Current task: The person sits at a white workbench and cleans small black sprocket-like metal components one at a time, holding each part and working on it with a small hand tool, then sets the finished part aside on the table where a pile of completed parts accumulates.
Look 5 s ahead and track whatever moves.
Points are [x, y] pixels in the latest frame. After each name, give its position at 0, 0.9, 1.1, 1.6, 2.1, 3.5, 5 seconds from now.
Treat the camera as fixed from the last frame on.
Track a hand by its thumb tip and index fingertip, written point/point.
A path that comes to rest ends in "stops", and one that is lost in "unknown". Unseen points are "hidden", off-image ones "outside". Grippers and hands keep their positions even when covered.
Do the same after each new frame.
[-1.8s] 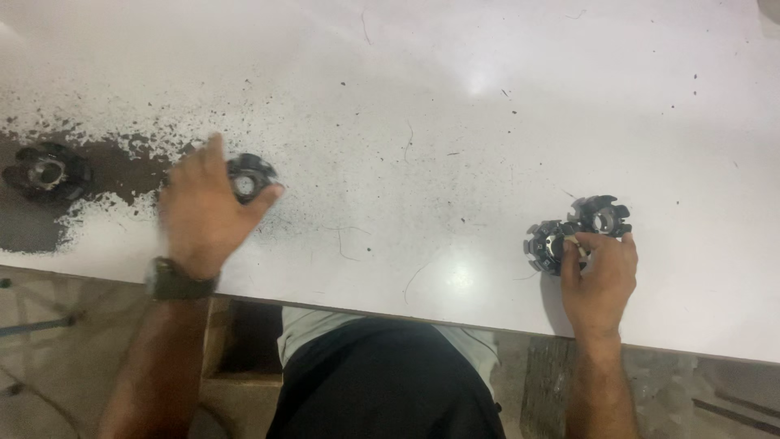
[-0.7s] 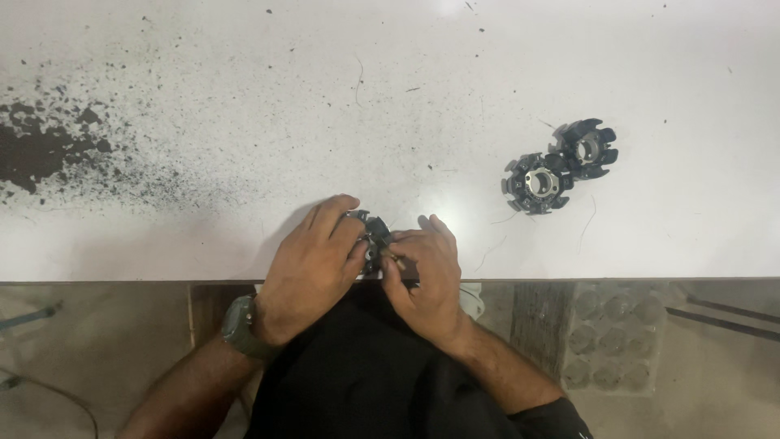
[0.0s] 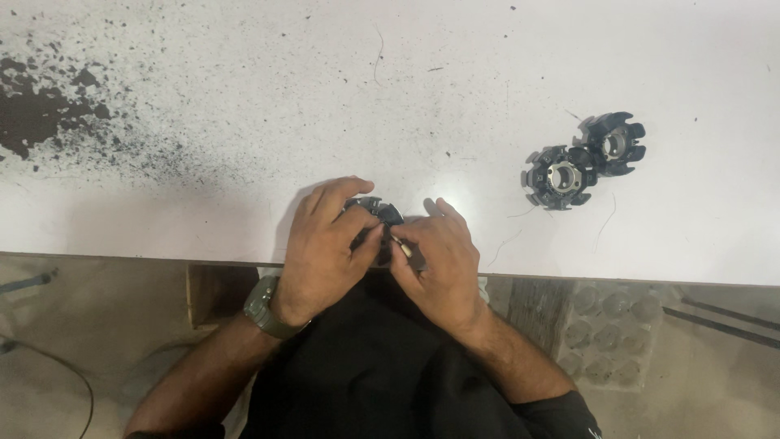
small scraper blade with taped handle: [401, 244] [402, 242] [406, 237] [402, 228] [396, 244] [565, 156] [590, 189]
black sprocket-like metal part: [374, 228] [369, 230] [372, 231] [376, 235] [374, 237] [611, 185] hidden
left hand: [378, 233]/[373, 223] [365, 227]/[356, 209] [366, 222]/[365, 199] [367, 230]/[371, 212] [356, 229]/[354, 219] [306, 249]/[307, 239] unknown
right hand: [394, 244]/[397, 231] [395, 239]/[397, 227] [398, 231]/[404, 223] [395, 234]/[399, 224] [387, 244]/[388, 234] [555, 158]/[572, 139] [571, 176]/[573, 163]

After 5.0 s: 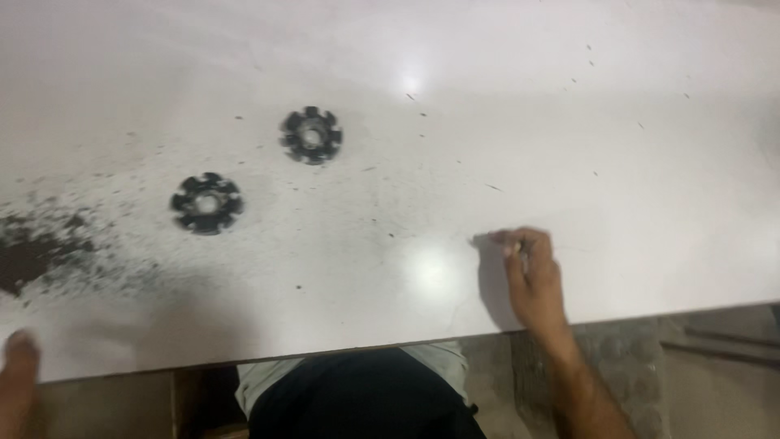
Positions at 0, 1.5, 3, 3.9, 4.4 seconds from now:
small scraper blade with taped handle: [520, 246] [401, 309] [384, 316] [386, 309] [379, 320]
black sprocket-like metal part: [207, 202] [357, 303] [359, 302] [352, 308] [357, 313]
right hand: [503, 238]/[501, 227] [396, 313]/[404, 295] [377, 317]/[380, 304] [378, 308]/[381, 295] [370, 321]/[373, 310]

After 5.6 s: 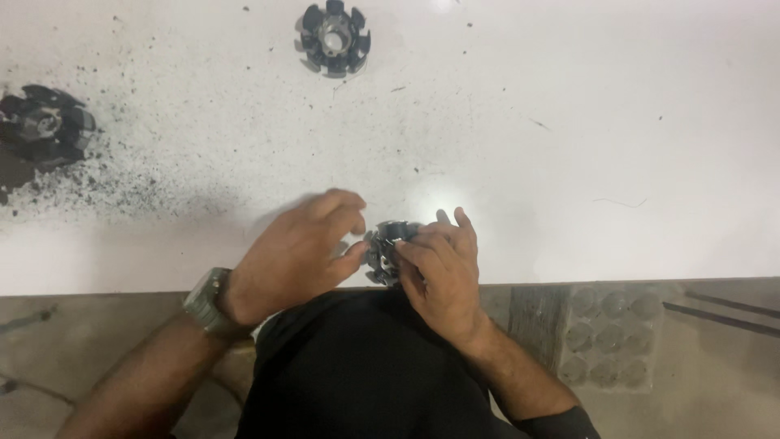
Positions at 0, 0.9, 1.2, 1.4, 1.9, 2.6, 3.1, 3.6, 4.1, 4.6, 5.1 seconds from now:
small scraper blade with taped handle: [396, 248] [465, 230] [416, 240] [413, 238] [389, 259] [387, 258] [383, 262] [389, 252] [391, 251] [384, 263] [381, 267]
black sprocket-like metal part: [333, 39] [358, 246] [356, 258] [359, 240] [358, 244] [361, 241] [362, 236] [359, 247] stops
left hand: [359, 251]/[356, 235] [351, 269]/[390, 201] [380, 292]/[384, 263] [380, 253]/[357, 234] [357, 246]/[351, 236] [359, 244]/[354, 240] [356, 243]/[352, 240] [354, 248]/[341, 230] [343, 237]/[343, 226] [347, 245]/[345, 229] [342, 250]/[340, 239]
right hand: [401, 257]/[401, 247] [464, 233]/[471, 224] [414, 246]/[420, 233] [410, 243]/[416, 230] [382, 258]/[381, 245] [380, 259]/[382, 246] [377, 256]/[374, 247] [382, 247]/[385, 236] [380, 250]/[384, 241] [374, 259]/[377, 249] [370, 264]/[373, 254]

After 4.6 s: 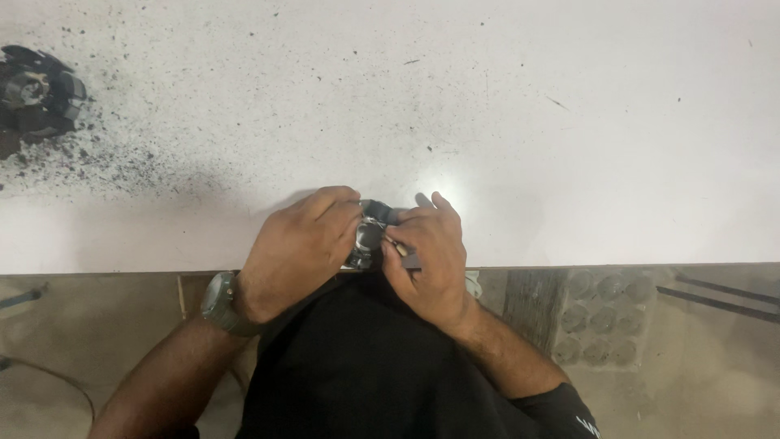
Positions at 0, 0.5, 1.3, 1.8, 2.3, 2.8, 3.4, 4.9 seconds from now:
small scraper blade with taped handle: [396, 245] [393, 249] [763, 191] [598, 180] [476, 207] [420, 229] [410, 247] [415, 239]
black sprocket-like metal part: [368, 235] [369, 234] [715, 152] hidden hidden hidden hidden hidden
black sprocket-like metal part: [32, 93] [32, 93] [32, 93] [85, 84] [355, 201] [384, 226] [377, 228] [377, 233]
left hand: [359, 226]/[356, 209] [352, 231]/[350, 219] [76, 217]/[45, 212] [137, 91]/outside [379, 219]/[336, 136] [381, 239]/[387, 217] [377, 230]/[373, 217] [368, 221]/[369, 202]
right hand: [386, 241]/[390, 230] [380, 245]/[386, 235] [729, 196]/[744, 185] [596, 187]/[612, 181] [477, 211]/[485, 203] [416, 229]/[421, 217] [400, 243]/[404, 231] [409, 233]/[413, 225]

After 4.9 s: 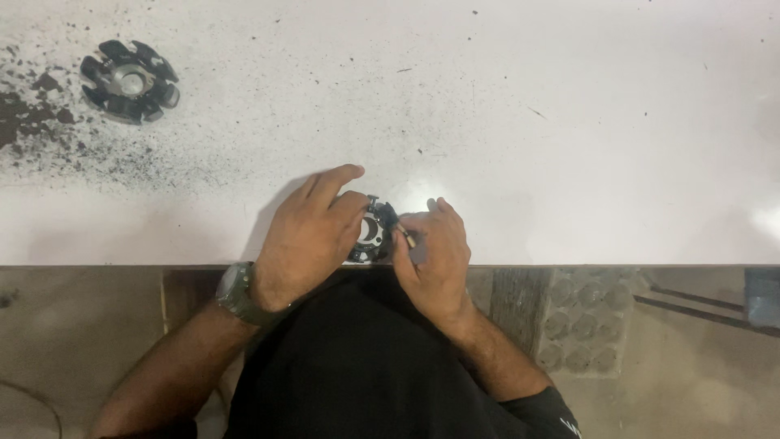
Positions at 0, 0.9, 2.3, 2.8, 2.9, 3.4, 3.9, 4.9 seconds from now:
small scraper blade with taped handle: [406, 237] [394, 246] [689, 195] [533, 189] [514, 195] [436, 230] [406, 243] [405, 242]
black sprocket-like metal part: [369, 230] [371, 236] [712, 137] hidden hidden hidden hidden hidden
black sprocket-like metal part: [129, 82] [129, 82] [129, 82] [257, 145] [292, 182] [375, 222] stops
right hand: [400, 231]/[404, 223] [380, 241]/[386, 230] [667, 212]/[685, 200] [529, 194]/[546, 187] [507, 199]/[520, 191] [436, 233]/[445, 222] [400, 242]/[407, 227] [393, 239]/[398, 227]

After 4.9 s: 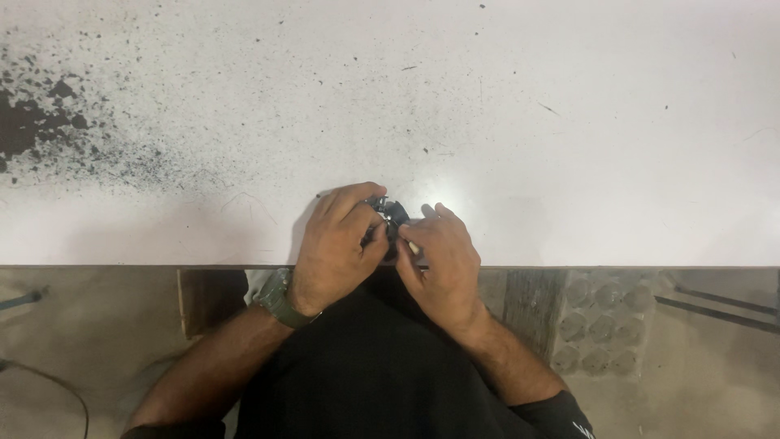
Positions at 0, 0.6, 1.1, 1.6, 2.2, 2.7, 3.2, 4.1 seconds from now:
small scraper blade with taped handle: [411, 244] [416, 237] [412, 245] [405, 245] [459, 237] [621, 212] [437, 228] [413, 249]
black sprocket-like metal part: [383, 224] [380, 232] [385, 236] [382, 234] [433, 221] hidden hidden hidden
black sprocket-like metal part: hidden hidden [80, 92] [80, 92] [80, 92] [174, 131] [394, 236] [384, 235]
left hand: [380, 228]/[376, 223] [370, 220]/[373, 205] [375, 226]/[374, 213] [363, 230]/[363, 219] [331, 223]/[328, 205] [211, 170]/[118, 93] [399, 277]/[394, 195] [383, 241]/[383, 225]
right hand: [398, 240]/[403, 228] [407, 233]/[413, 222] [402, 239]/[407, 231] [394, 244]/[399, 234] [453, 223]/[457, 220] [626, 217]/[631, 217] [433, 227]/[440, 216] [403, 246]/[408, 234]

